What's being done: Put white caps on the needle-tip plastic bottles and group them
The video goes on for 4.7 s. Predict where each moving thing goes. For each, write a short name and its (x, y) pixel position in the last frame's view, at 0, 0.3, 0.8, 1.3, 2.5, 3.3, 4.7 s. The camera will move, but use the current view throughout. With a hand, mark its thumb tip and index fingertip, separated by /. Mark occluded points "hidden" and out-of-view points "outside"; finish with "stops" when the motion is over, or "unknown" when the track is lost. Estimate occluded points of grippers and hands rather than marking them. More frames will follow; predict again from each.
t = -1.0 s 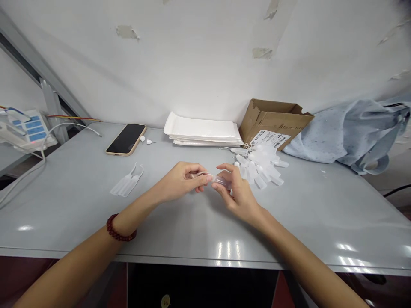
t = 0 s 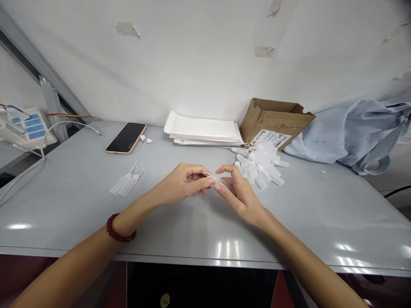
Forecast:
translucent needle-tip bottle: (220, 182) (223, 185) (224, 186) (255, 152) (230, 157) stops
translucent needle-tip bottle: (128, 187) (128, 187) (128, 187) (128, 187) (128, 187) (130, 185) (209, 175)
white needle cap: (213, 179) (216, 183) (214, 182) (248, 147) (233, 150) stops
white needle cap: (149, 140) (149, 140) (149, 140) (149, 140) hidden (149, 140) (205, 167)
left hand: (215, 180)/(214, 187) (216, 183)/(211, 193) (214, 184)/(214, 187) (189, 154)/(189, 145) unknown
right hand: (216, 185)/(216, 176) (220, 176)/(220, 176) (216, 176)/(221, 185) (248, 153)/(250, 149) (212, 175)/(206, 174) (128, 196)/(142, 176) (211, 186)/(205, 174)

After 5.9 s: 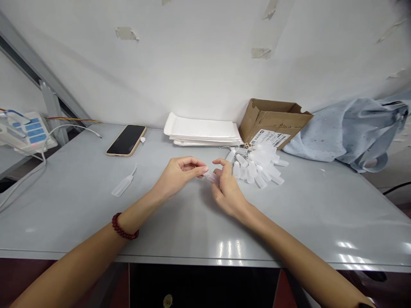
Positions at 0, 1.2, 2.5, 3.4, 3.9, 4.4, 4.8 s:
translucent needle-tip bottle: (211, 177) (215, 178) (212, 175) (215, 179) (247, 155) hidden hidden
white needle cap: (205, 173) (208, 174) (205, 170) (206, 174) (244, 150) hidden hidden
left hand: (208, 169)/(206, 169) (210, 174)/(207, 180) (206, 168)/(205, 176) (207, 170)/(205, 174) (139, 146)/(143, 140) (141, 151)/(152, 139) (139, 151)/(148, 143)
right hand: (215, 185)/(211, 164) (217, 187)/(210, 171) (208, 171)/(210, 185) (209, 167)/(209, 184) (243, 151)/(247, 155) (204, 173)/(205, 171) (139, 186)/(144, 174)

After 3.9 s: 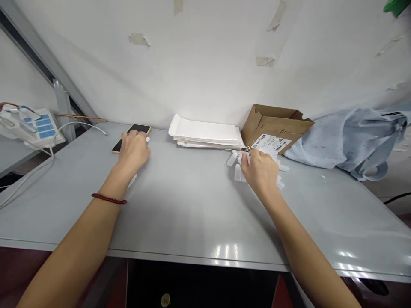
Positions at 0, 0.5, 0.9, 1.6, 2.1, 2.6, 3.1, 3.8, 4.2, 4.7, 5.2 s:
translucent needle-tip bottle: (132, 181) (132, 181) (132, 181) (137, 178) (183, 170) (203, 168) (206, 164) (207, 167) (205, 166) (208, 165) (205, 167)
white needle cap: (148, 139) hidden hidden (151, 150) hidden hidden hidden hidden hidden hidden (200, 161)
left hand: (145, 145)/(148, 139) (145, 150)/(156, 139) (144, 150)/(152, 143) (150, 152)/(158, 149) (175, 152)/(176, 153) (200, 163)/(202, 166) (204, 166)/(208, 168) (207, 168)/(210, 169) (206, 165)/(209, 168) (208, 167)/(210, 171) (205, 165)/(209, 159)
right hand: (245, 155)/(249, 158) (207, 174)/(207, 172) (143, 184)/(148, 173) (150, 180)/(150, 177) (197, 170)/(191, 168) (218, 167)/(207, 163) (216, 168)/(210, 152) (208, 179)/(208, 156) (204, 179)/(206, 155) (206, 174)/(208, 152) (206, 176)/(204, 151)

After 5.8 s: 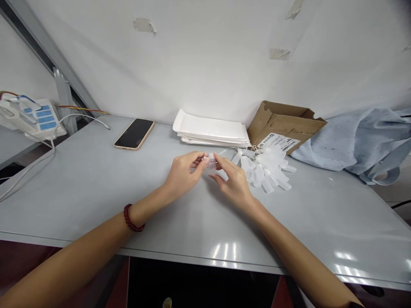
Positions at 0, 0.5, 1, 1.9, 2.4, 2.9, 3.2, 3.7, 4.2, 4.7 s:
translucent needle-tip bottle: (212, 165) (212, 165) (217, 169) (213, 170) (218, 172) (214, 169) (216, 172) stops
white needle cap: (206, 159) (206, 161) (208, 159) (209, 168) (209, 168) (209, 168) (208, 169) (210, 172) (209, 167) (210, 169)
left hand: (209, 161)/(210, 159) (211, 163)/(212, 161) (208, 154)/(207, 156) (210, 164)/(210, 164) (210, 172)/(211, 163) (212, 165)/(210, 170) (211, 171)/(211, 167) (211, 170)/(211, 171) (212, 164)/(208, 164) (211, 168)/(211, 158)
right hand: (213, 173)/(211, 151) (207, 176)/(207, 155) (212, 171)/(207, 157) (212, 172)/(210, 151) (210, 175)/(207, 162) (212, 174)/(210, 159) (209, 174)/(212, 158) (208, 173)/(211, 162) (211, 168)/(213, 168) (213, 164)/(211, 178)

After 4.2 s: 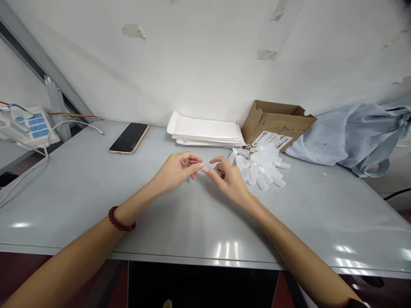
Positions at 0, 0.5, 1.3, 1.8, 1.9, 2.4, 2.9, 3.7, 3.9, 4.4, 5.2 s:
translucent needle-tip bottle: (210, 172) (212, 174) (208, 172) (216, 176) (218, 174) (228, 169) (231, 178) stops
white needle cap: (204, 168) (205, 169) (203, 170) (208, 173) (210, 170) (221, 167) (222, 175) (228, 176) stops
left hand: (206, 165)/(203, 165) (206, 168)/(205, 159) (206, 166)/(202, 175) (210, 168)/(207, 174) (209, 166)/(208, 172) (211, 170)/(210, 163) (207, 167)/(208, 165) (214, 177)/(214, 176) stops
right hand: (206, 169)/(208, 168) (208, 165)/(206, 178) (208, 165)/(212, 181) (212, 166)/(210, 179) (215, 163)/(214, 176) (225, 164)/(226, 176) (230, 168)/(236, 188) (236, 164)/(243, 186) (236, 165)/(242, 186) (235, 165)/(241, 186) (236, 167)/(237, 186)

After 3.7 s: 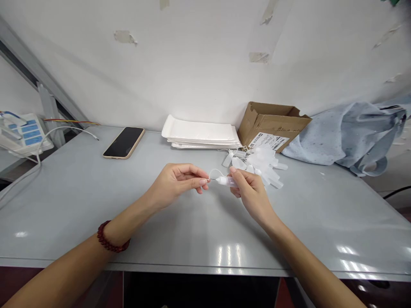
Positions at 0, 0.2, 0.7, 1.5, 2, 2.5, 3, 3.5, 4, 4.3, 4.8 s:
translucent needle-tip bottle: (231, 181) (231, 180) (230, 181) (228, 182) (228, 182) (226, 183) (229, 182) (226, 185) (225, 187) (230, 182) (222, 189)
white needle cap: (222, 180) (222, 180) (222, 181) (220, 182) (220, 182) (218, 184) (222, 182) (219, 186) (218, 186) (223, 182) (216, 187)
left hand: (208, 181)/(208, 180) (208, 182)/(208, 181) (209, 181)/(208, 181) (209, 181)/(208, 182) (209, 182)/(208, 184) (209, 186)/(204, 184) (211, 185)/(211, 186) (211, 187)/(211, 193) (211, 188)/(211, 194) (209, 187)/(212, 184) (209, 186)/(208, 192)
right hand: (230, 167)/(238, 190) (230, 168)/(237, 189) (230, 168)/(237, 189) (230, 169)/(232, 189) (231, 172)/(234, 192) (228, 175)/(240, 194) (231, 170)/(235, 190) (228, 174)/(229, 193) (227, 174)/(227, 193) (231, 170)/(230, 189) (225, 175)/(222, 195)

